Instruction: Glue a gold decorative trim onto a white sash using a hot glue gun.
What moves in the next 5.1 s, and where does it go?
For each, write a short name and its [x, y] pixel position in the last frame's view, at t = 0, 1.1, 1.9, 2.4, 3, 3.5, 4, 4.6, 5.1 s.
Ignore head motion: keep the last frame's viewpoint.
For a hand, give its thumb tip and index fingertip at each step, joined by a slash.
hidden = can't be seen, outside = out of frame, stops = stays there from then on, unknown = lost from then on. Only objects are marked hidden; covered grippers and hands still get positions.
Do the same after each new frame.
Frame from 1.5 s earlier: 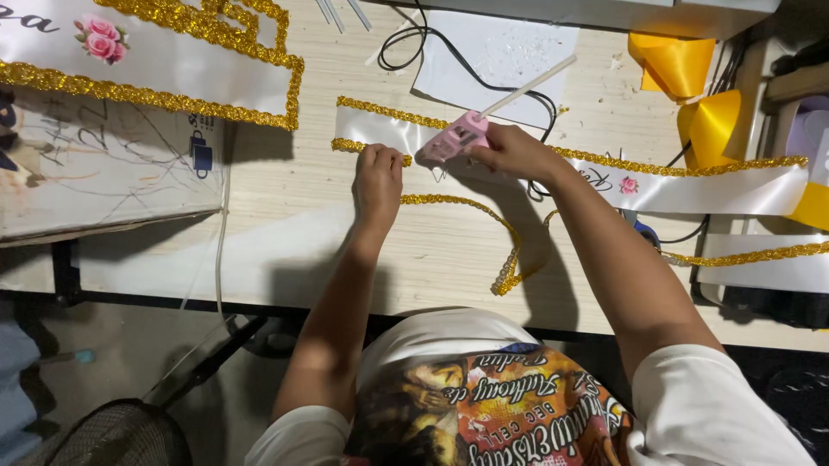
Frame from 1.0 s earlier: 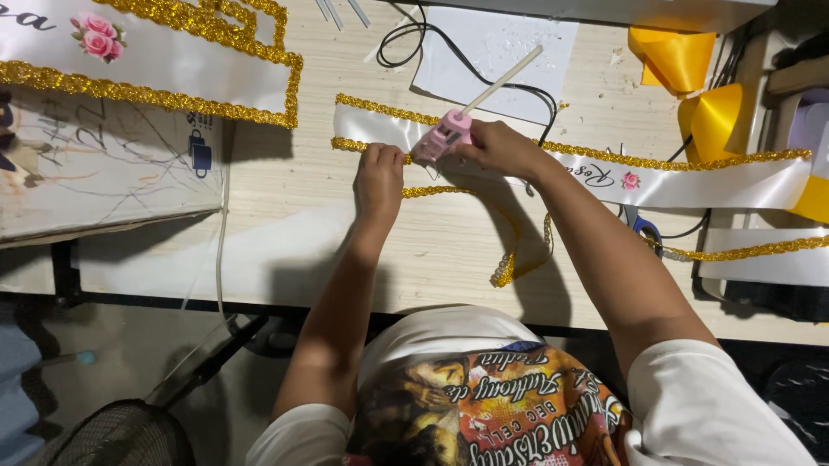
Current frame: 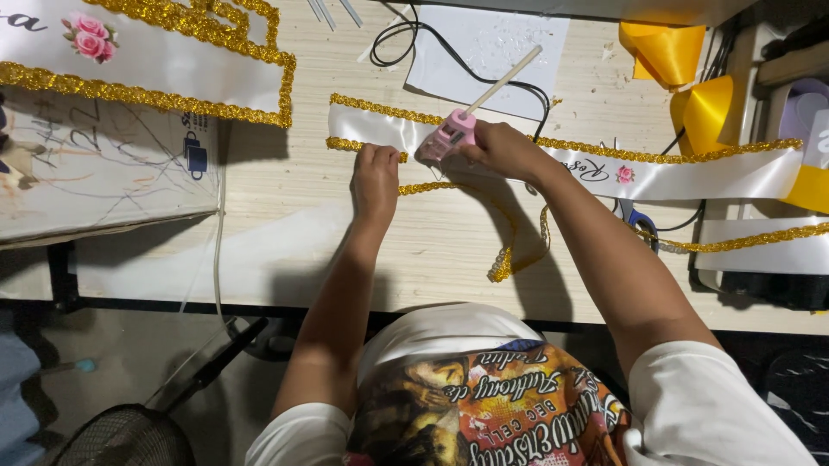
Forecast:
pink hot glue gun: [449, 135] [506, 146] [545, 156] [589, 53] [579, 55] stops
white Rosa Mystica sash: [573, 166] [605, 173] [503, 152] [567, 162] [554, 156] [570, 167] [570, 168] [571, 167] [580, 160]
gold glitter trim strip: [492, 205] [504, 203] [508, 204] [511, 202] [507, 195] [509, 196] [511, 197] [507, 176] [514, 185]
right hand: [459, 150]/[466, 147] [516, 160]/[525, 163] [555, 170]/[566, 167] [593, 77]/[593, 70] [562, 146]/[567, 127] [417, 196]/[411, 183] [424, 217]/[427, 205] [443, 201]/[446, 196] [515, 185]/[520, 184]

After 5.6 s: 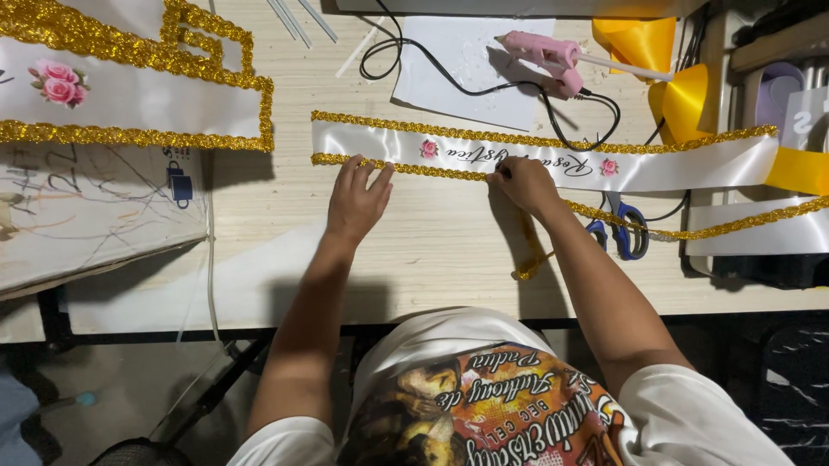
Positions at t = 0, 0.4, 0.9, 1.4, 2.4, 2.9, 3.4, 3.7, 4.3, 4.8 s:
white Rosa Mystica sash: [549, 160] [550, 159] [506, 145] stops
right hand: [488, 178]/[501, 176] [489, 176]/[500, 174] [481, 174]/[495, 160] [488, 176]/[486, 173] [417, 186]/[414, 159] [417, 188]/[416, 159] [434, 190]/[435, 165] [438, 194]/[435, 170] [468, 183]/[469, 168] [471, 190]/[472, 173]

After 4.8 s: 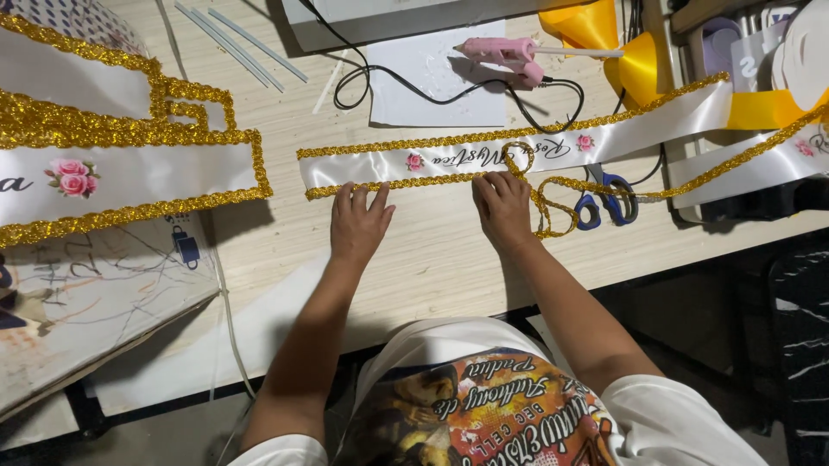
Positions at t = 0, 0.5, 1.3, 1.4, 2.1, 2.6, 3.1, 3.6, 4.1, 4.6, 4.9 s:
white Rosa Mystica sash: [510, 154] [510, 154] [510, 154] [510, 154] [510, 154] [510, 154] [510, 154] [510, 154] [510, 154] [513, 148] [531, 151]
gold glitter trim strip: [505, 171] [507, 172] [507, 173] [507, 173] [506, 172] [504, 170] [505, 169] [503, 168] [507, 167] [505, 164] [497, 141]
left hand: [392, 206]/[384, 184] [376, 209]/[383, 186] [363, 206]/[356, 195] [362, 208]/[357, 194] [359, 211]/[357, 195] [425, 208]/[423, 186] [422, 202]/[427, 179] [424, 201]/[436, 171] [427, 199]/[436, 173] [416, 191]/[437, 172] [413, 173]/[431, 152]
right hand: [478, 192]/[476, 176] [477, 190]/[476, 178] [483, 195]/[478, 179] [485, 195]/[482, 178] [475, 192]/[471, 174] [475, 194]/[469, 173] [478, 190]/[473, 172] [468, 198]/[454, 173] [475, 192]/[464, 166] [474, 178]/[465, 165] [474, 164]/[472, 158]

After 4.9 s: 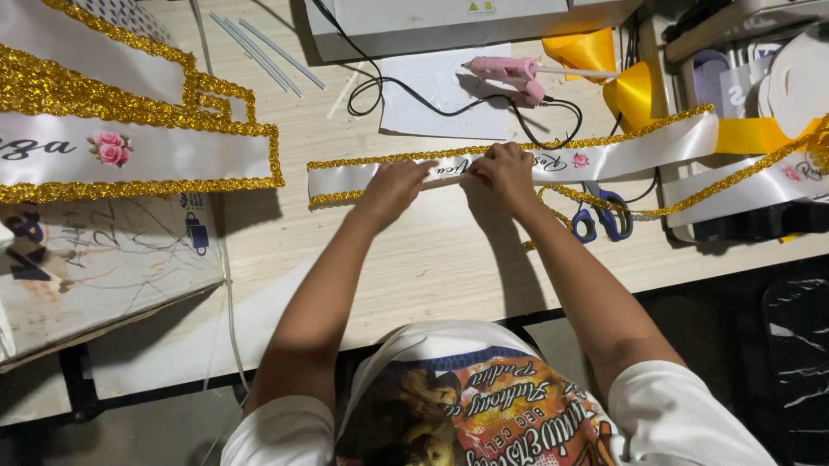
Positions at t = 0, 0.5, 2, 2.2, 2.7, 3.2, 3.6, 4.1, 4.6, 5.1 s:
white Rosa Mystica sash: [534, 163] [547, 160] [475, 165] [482, 171] [481, 172] [481, 172] [481, 172] [459, 167] stops
gold glitter trim strip: [499, 157] [487, 150] [477, 175] [472, 193] [476, 192] [476, 192] [479, 190] [457, 187] [463, 183] [474, 189]
left hand: [418, 181]/[437, 162] [418, 162]/[429, 147] [362, 195]/[372, 184] [359, 215]/[364, 204] [360, 226]/[356, 210] [370, 225]/[364, 204] [367, 224]/[363, 203] [343, 197]/[337, 198] [409, 208]/[403, 199] [420, 221]/[423, 214]
right hand: [474, 177]/[473, 172] [478, 163]/[478, 154] [487, 176]/[480, 168] [476, 200]/[472, 188] [484, 196]/[489, 175] [398, 231]/[390, 207] [442, 221]/[437, 199] [462, 190]/[456, 181] [473, 168]/[474, 168] [514, 166]/[508, 156]

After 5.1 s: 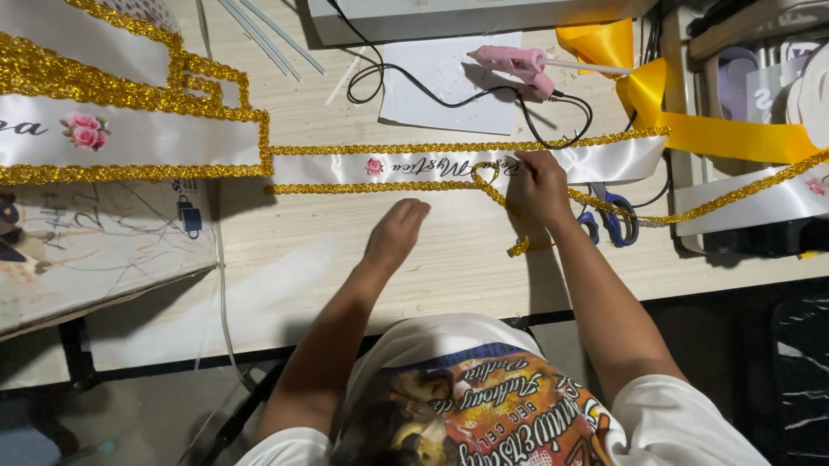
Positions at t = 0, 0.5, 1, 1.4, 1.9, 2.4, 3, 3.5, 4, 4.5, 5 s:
pink hot glue gun: [518, 65] [518, 65] [518, 65] [518, 65] [518, 65] [518, 65] [518, 65] [518, 65] [490, 49] [488, 83] [437, 158]
gold glitter trim strip: [482, 185] [474, 183] [480, 193] [493, 193] [475, 195] [451, 203] [473, 262] [466, 267] [464, 258] stops
left hand: [423, 216]/[426, 209] [409, 200]/[404, 198] [434, 192]/[434, 184] [480, 221]/[478, 211] [439, 225]/[439, 216] [436, 203]/[422, 201] [405, 187]/[391, 186] [411, 188]/[395, 181] [411, 195]/[400, 187] [402, 198]/[412, 182] [407, 198]/[405, 191]
right hand: [523, 164]/[518, 152] [490, 163]/[485, 152] [496, 177]/[500, 174] [507, 180]/[513, 178] [480, 213]/[480, 178] [458, 218]/[459, 214] [519, 245]/[519, 237] [526, 147]/[535, 140] [511, 74]/[516, 66] [516, 111]/[513, 99] [458, 169]/[457, 159]

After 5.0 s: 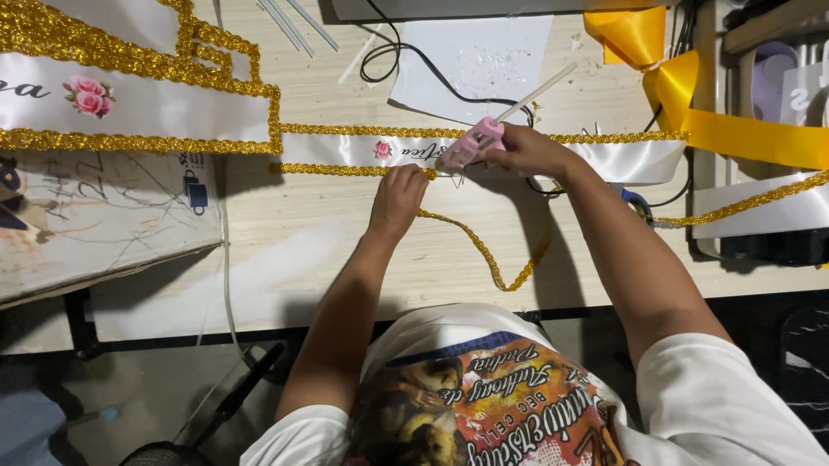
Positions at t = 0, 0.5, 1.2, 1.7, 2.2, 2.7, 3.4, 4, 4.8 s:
pink hot glue gun: [473, 142] [465, 148] [460, 149] [472, 150] [495, 150] [514, 152] [548, 139] [534, 54] [537, 59]
gold glitter trim strip: [484, 250] [481, 245] [482, 245] [484, 245] [485, 247] [485, 247] [484, 245] [485, 242] [430, 215]
left hand: [426, 185]/[424, 178] [414, 181]/[419, 172] [414, 180]/[418, 172] [414, 180]/[418, 172] [414, 180]/[419, 172] [413, 181]/[418, 172] [413, 181]/[417, 171] [415, 178]/[420, 171] [412, 168]/[418, 160]
right hand: [482, 158]/[480, 147] [470, 160]/[475, 153] [473, 160]/[478, 155] [486, 161]/[489, 156] [508, 162]/[510, 156] [524, 164]/[524, 154] [553, 140]/[551, 152] [526, 80]/[539, 49] [437, 208]/[421, 196]

